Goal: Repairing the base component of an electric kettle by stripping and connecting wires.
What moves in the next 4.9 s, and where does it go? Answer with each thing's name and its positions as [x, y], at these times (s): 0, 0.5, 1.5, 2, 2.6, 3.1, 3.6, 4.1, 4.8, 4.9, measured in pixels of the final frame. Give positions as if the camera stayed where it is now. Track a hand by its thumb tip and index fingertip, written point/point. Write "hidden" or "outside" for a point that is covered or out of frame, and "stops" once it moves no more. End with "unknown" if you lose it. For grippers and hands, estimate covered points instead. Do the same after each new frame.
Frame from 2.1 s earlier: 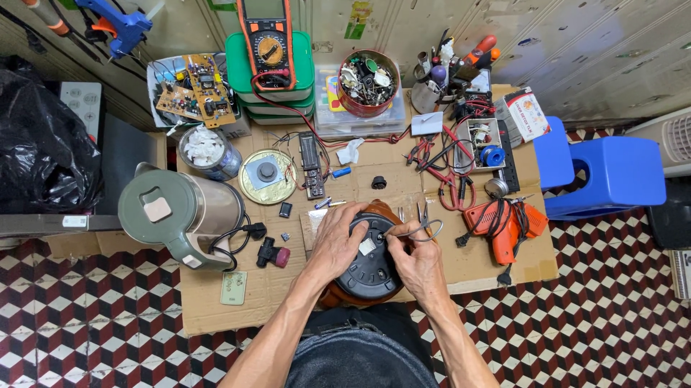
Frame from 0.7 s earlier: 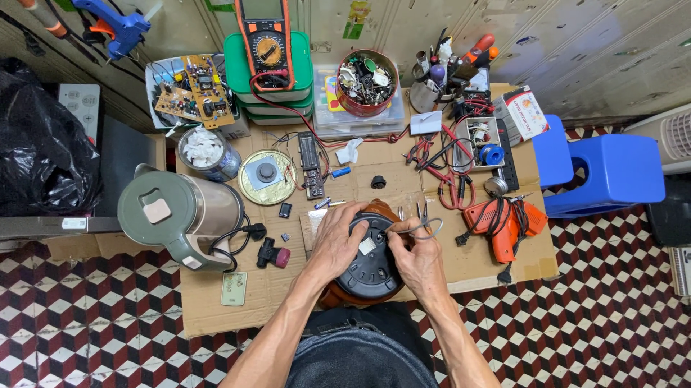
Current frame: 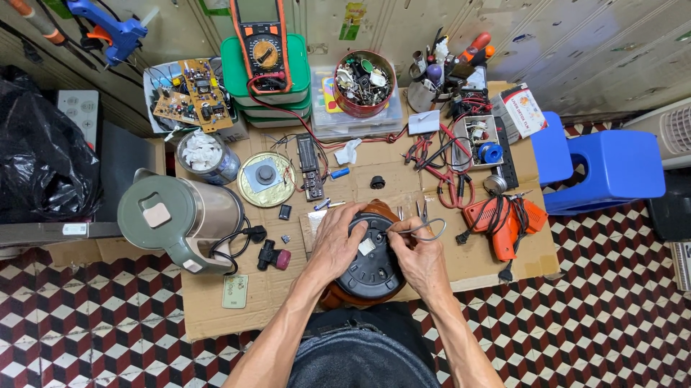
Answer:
brown kettle with black base: [367, 258] [367, 258] [366, 258] [367, 256] [370, 256] [370, 254] [370, 255] [379, 253] [382, 250] [383, 249]
looped metal wire tool: [426, 228] [421, 229] [418, 237] [433, 241] [429, 238] [434, 234] [434, 229] [464, 231] [443, 193] [443, 193]
left hand: [363, 225]/[361, 205] [363, 226]/[361, 205] [363, 226]/[362, 206] [365, 226]/[361, 204] [366, 224]/[360, 205] [367, 222]/[360, 205] [367, 222]/[360, 205] [369, 221]/[361, 204] [340, 239]/[323, 227] [338, 236]/[321, 226]
right hand: [392, 234]/[393, 234] [392, 239]/[393, 237] [393, 241]/[392, 240] [395, 237]/[397, 237] [395, 237]/[395, 235] [397, 237]/[397, 236] [397, 239]/[397, 238] [454, 249]/[451, 249] [421, 217]/[429, 209] [420, 215]/[429, 209]

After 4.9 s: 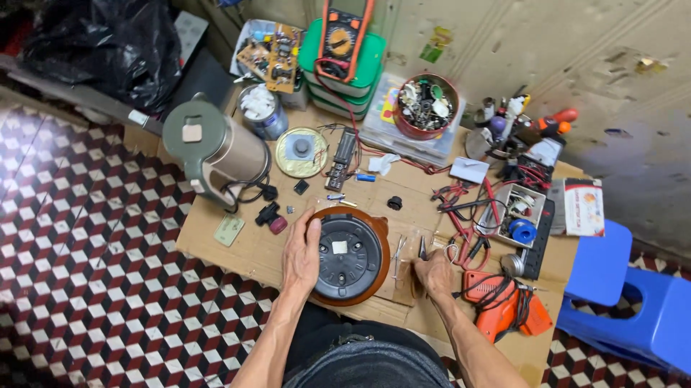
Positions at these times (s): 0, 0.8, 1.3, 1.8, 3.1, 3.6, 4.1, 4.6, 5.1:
brown kettle with black base: [347, 257] [338, 254] [331, 250] stops
orange-handled pliers: [422, 257] [362, 284] [341, 265] [345, 256] [345, 258] [354, 247] [348, 246] [357, 245] [353, 257]
right hand: [417, 259]/[430, 260] [377, 290]/[368, 304] [368, 269]/[363, 287] [371, 259]/[368, 275] [373, 270]/[376, 290] [380, 258]/[395, 277] [378, 258]/[391, 278] [383, 254]/[400, 277] [381, 266]/[390, 294]

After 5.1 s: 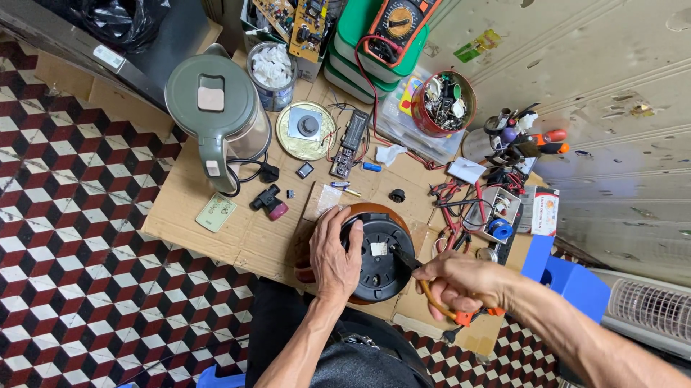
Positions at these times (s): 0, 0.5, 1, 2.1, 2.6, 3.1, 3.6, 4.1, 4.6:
brown kettle with black base: [374, 255] [378, 256] [397, 264] [388, 252] [388, 249] [391, 260] [386, 269] [378, 266] [380, 260]
orange-handled pliers: [419, 273] [389, 283] [396, 298] [401, 291] [400, 285] [376, 276] [348, 320] [371, 304] [380, 293]
left hand: [358, 225]/[345, 208] [359, 228]/[348, 212] [388, 258]/[390, 233] [384, 298]/[406, 268] [382, 294]/[404, 265] [366, 274]/[397, 263] [353, 271]/[369, 234] stops
right hand: [420, 273]/[434, 303] [396, 279]/[381, 287] [399, 297]/[382, 309] [409, 289]/[391, 305] [402, 285]/[390, 318] [384, 281]/[370, 274] [353, 318]/[330, 328] [378, 301]/[364, 322] [385, 287]/[375, 312]

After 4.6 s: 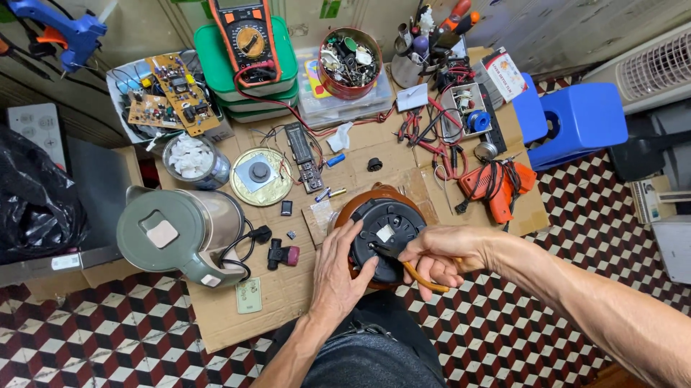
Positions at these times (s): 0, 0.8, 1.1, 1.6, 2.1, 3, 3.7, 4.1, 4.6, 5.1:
orange-handled pliers: [404, 260] [392, 276] [395, 264] [399, 265] [400, 260] [400, 253] [393, 256] [390, 258] [397, 255] [422, 255]
left hand: [374, 263]/[357, 222] [375, 262]/[374, 245] [374, 260]/[375, 246] [373, 262]/[373, 245] [376, 263]/[367, 238] [376, 262]/[372, 247] [377, 261]/[371, 246] [381, 267]/[361, 228] [378, 261]/[368, 238] [378, 267]/[359, 228]
right hand: [404, 252]/[412, 277] [398, 264]/[392, 285] [430, 236]/[413, 255] [388, 268]/[405, 260] [382, 258]/[392, 256] [400, 229]/[403, 232] [412, 265]/[401, 242] [405, 265]/[424, 262] [389, 243]/[418, 272] [427, 271]/[450, 299]

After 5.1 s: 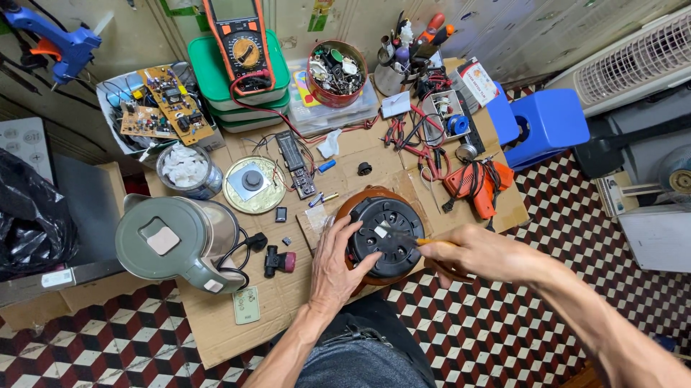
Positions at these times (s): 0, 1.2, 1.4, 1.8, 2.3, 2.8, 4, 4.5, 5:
brown kettle with black base: [382, 235] [385, 234] [382, 234] [375, 235] stops
orange-handled pliers: [419, 242] [438, 250] [435, 248] [433, 249] [420, 245] [414, 244] [425, 252] [422, 264] [424, 265]
left hand: [377, 258]/[357, 222] [370, 244]/[347, 223] [402, 263]/[374, 242] [413, 259]/[392, 238] [407, 256]/[399, 245] [406, 257]/[399, 243] [408, 259]/[390, 237] [409, 266]/[403, 251] [409, 266]/[410, 248]
right hand: [425, 256]/[448, 283] [439, 252]/[458, 263] [435, 250]/[466, 260] [435, 252]/[459, 264] [420, 243]/[447, 256] [440, 244]/[420, 225] [424, 237]/[441, 270] [431, 250]/[421, 278] [437, 244]/[431, 280]

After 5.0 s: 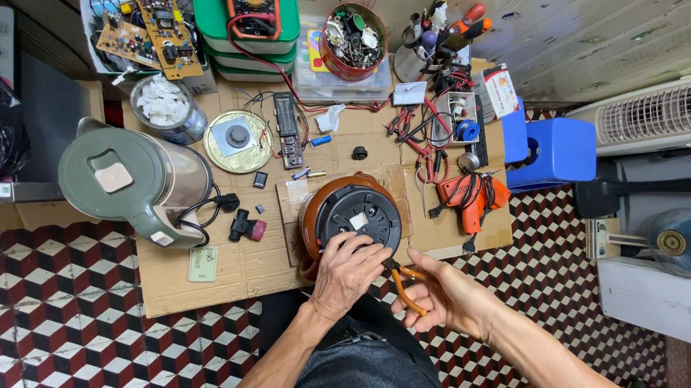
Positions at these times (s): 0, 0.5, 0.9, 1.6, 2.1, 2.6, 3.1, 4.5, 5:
orange-handled pliers: [396, 269] [389, 268] [388, 254] [406, 274] [410, 267] [403, 256] [394, 265] [382, 258] [398, 266]
left hand: [381, 267]/[387, 249] [380, 266]/[383, 247] [373, 271]/[336, 206] [374, 270]/[336, 205] [374, 268]/[336, 203] [373, 267]/[336, 203] [373, 267]/[347, 215] [366, 278]/[331, 219] [365, 278]/[331, 219]
right hand: [416, 252]/[399, 287] [386, 284]/[416, 272] [389, 244]/[416, 268] [419, 267]/[406, 297] [421, 275]/[424, 291] [414, 260]/[424, 277] [404, 276]/[401, 295] [401, 264]/[410, 271] [407, 258]/[402, 286]

